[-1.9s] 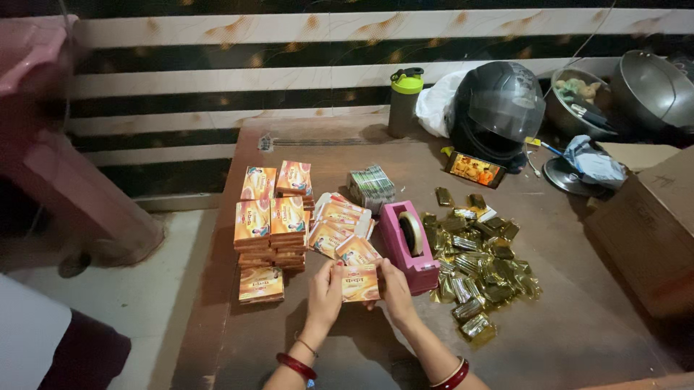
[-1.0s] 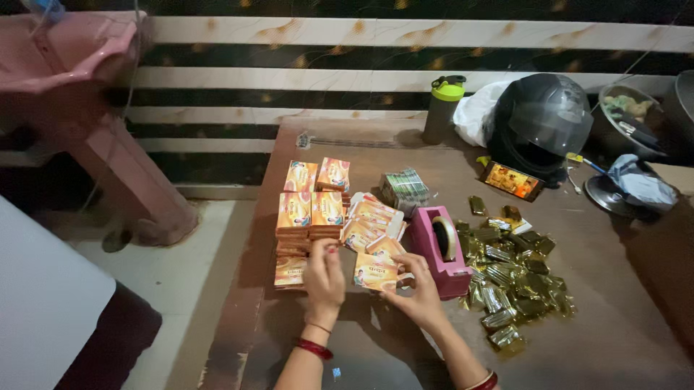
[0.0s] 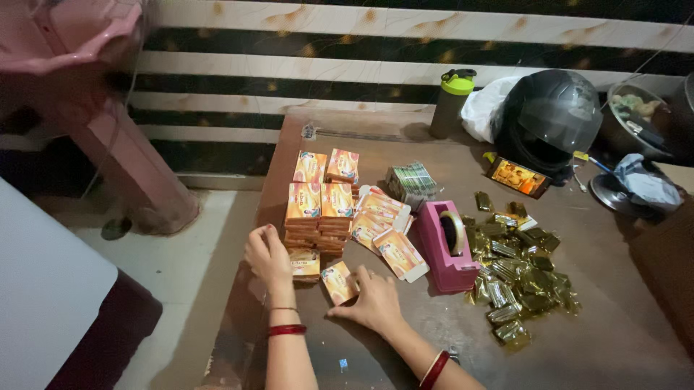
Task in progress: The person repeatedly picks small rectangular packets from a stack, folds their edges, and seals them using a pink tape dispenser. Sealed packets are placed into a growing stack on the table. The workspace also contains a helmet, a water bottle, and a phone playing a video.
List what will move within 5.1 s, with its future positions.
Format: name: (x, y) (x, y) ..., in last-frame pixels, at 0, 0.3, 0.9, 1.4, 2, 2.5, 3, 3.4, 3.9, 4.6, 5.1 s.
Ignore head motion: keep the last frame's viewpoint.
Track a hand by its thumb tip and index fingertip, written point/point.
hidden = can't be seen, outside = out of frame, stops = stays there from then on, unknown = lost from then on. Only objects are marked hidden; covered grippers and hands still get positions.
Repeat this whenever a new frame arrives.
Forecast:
orange printed carton with flaps: (399, 255) (399, 255) (399, 255) (393, 253) (398, 252) (403, 268) (399, 266) (397, 265) (398, 261) (410, 252) (418, 251)
flat orange printed carton: hidden hidden hidden hidden (420, 258) (430, 271) (425, 269) (421, 268) hidden hidden (465, 280)
left hand: (270, 228)/(268, 231) (293, 250)/(275, 242) (294, 253)/(276, 244) (316, 239)/(314, 235) (368, 227)/(395, 224) (366, 234)/(395, 237) (367, 233)/(398, 235) (372, 232)/(399, 245) (375, 233)/(397, 245) (397, 238)/(378, 218) (395, 238)/(404, 228)
right hand: (329, 316)/(353, 278) (337, 302)/(347, 281) (337, 291)/(346, 275) (399, 265)/(408, 254) (406, 250)/(406, 246) (398, 286)/(398, 256) (396, 286)/(397, 256) (400, 279)/(398, 257) (402, 277)/(398, 262) (413, 260)/(413, 251) (415, 257)/(419, 247)

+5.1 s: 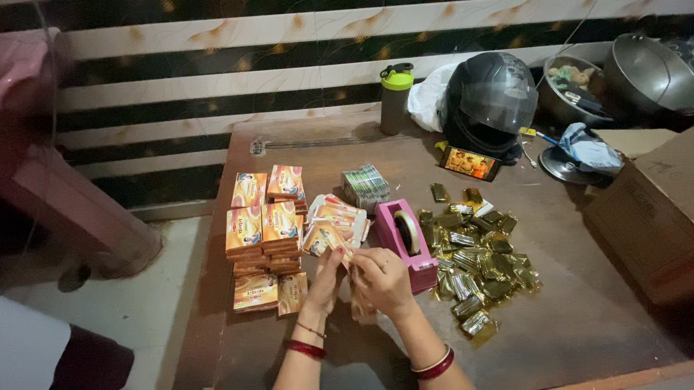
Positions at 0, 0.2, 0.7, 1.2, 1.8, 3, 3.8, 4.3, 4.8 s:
flat orange printed carton: (362, 301) (373, 320) stops
left hand: (339, 249)/(350, 236) (356, 261)/(359, 243) (355, 255)/(358, 257) (361, 253)/(355, 245) (348, 257)/(339, 267) (350, 251)/(336, 239) (308, 254)/(311, 231) (346, 250)/(345, 250) (345, 252)/(342, 241)
right hand: (355, 267)/(355, 257) (356, 263)/(360, 251) (363, 258)/(366, 241) (360, 264)/(362, 248) (358, 270)/(359, 255) (345, 282)/(347, 236) (334, 273)/(344, 239) (356, 254)/(354, 254) (371, 248)/(361, 256)

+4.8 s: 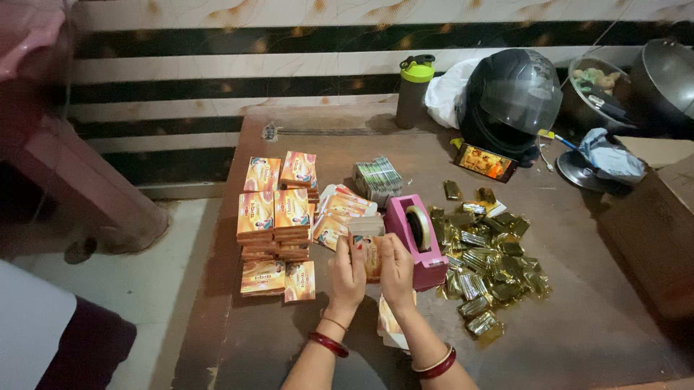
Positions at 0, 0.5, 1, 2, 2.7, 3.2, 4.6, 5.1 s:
orange printed carton with flaps: (368, 251) (366, 246) (366, 255) (369, 288) (371, 254) (365, 250) (374, 271) (372, 271)
left hand: (359, 244)/(356, 232) (356, 244)/(346, 227) (357, 247)/(349, 236) (367, 252)/(368, 261) (385, 268)/(360, 236) (377, 260)/(354, 224) (369, 251)/(364, 246) (366, 252)/(361, 247)
right hand: (386, 241)/(374, 249) (373, 244)/(388, 227) (370, 253)/(378, 226) (381, 258)/(378, 255) (387, 238)/(382, 235) (377, 248)/(371, 240) (430, 251)/(430, 257) (437, 277)/(434, 283)

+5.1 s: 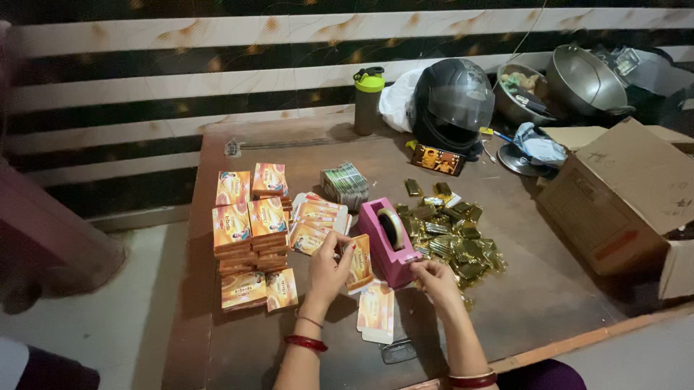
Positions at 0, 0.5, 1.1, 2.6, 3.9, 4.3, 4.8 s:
orange printed carton with flaps: (359, 263) (365, 273) (373, 281) (360, 265) (361, 243) stops
left hand: (352, 246)/(346, 243) (356, 245)/(355, 244) (367, 251)/(365, 252) (340, 240)/(345, 231) (354, 241)/(357, 235) (378, 260)/(350, 226) (381, 257)/(359, 235)
right hand: (414, 266)/(412, 271) (412, 271)/(401, 267) (400, 252)/(375, 252) (372, 249)/(367, 238) (376, 250)/(371, 247) (374, 251)/(370, 246) (463, 247)/(478, 244)

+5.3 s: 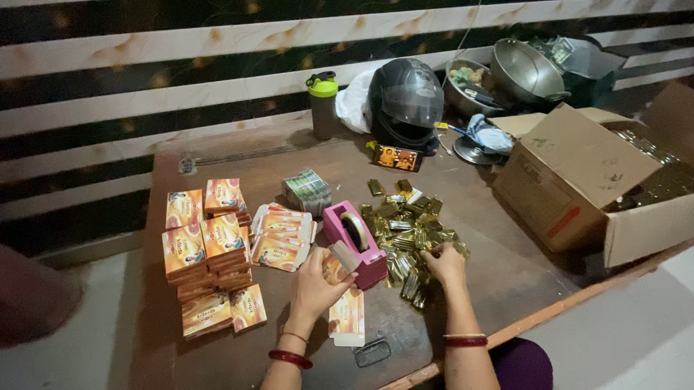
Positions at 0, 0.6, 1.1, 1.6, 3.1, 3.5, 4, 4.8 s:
orange printed carton with flaps: (339, 266) (342, 266) (316, 260) (322, 260) (341, 272) (334, 269) stops
gold foil sachet: (435, 251) (359, 244) hidden hidden hidden hidden hidden hidden
left hand: (355, 277)/(333, 252) (356, 275)/(331, 259) (330, 262)/(299, 241) (337, 269)/(311, 243) (351, 286)/(332, 251) (343, 278)/(323, 246) (340, 279)/(322, 243) (341, 280)/(324, 250)
right hand: (422, 253)/(437, 251) (364, 235)/(374, 231) (326, 265)/(340, 253) (336, 266)/(337, 257) (348, 258)/(345, 250) (346, 259)/(339, 252) (344, 260)/(336, 255) (340, 262)/(334, 257)

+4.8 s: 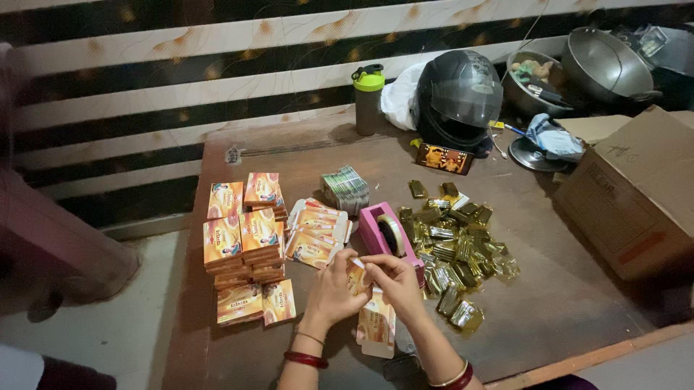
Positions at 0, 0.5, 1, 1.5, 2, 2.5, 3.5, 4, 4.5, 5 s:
left hand: (369, 286)/(352, 253) (368, 284)/(354, 250) (370, 292)/(360, 259) (368, 276)/(344, 252) (365, 272)/(344, 251) (363, 273)/(348, 255) (359, 270)/(361, 261) (340, 262)/(342, 252) (339, 265)/(340, 255) (349, 270)/(354, 263)
right hand: (369, 266)/(363, 261) (370, 269)/(363, 262) (368, 266)/(367, 266) (371, 268)/(365, 253) (366, 272)/(360, 258) (364, 273)/(363, 263) (375, 264)/(370, 258) (410, 259)/(409, 264) (413, 275)/(412, 282) (407, 284)/(393, 276)

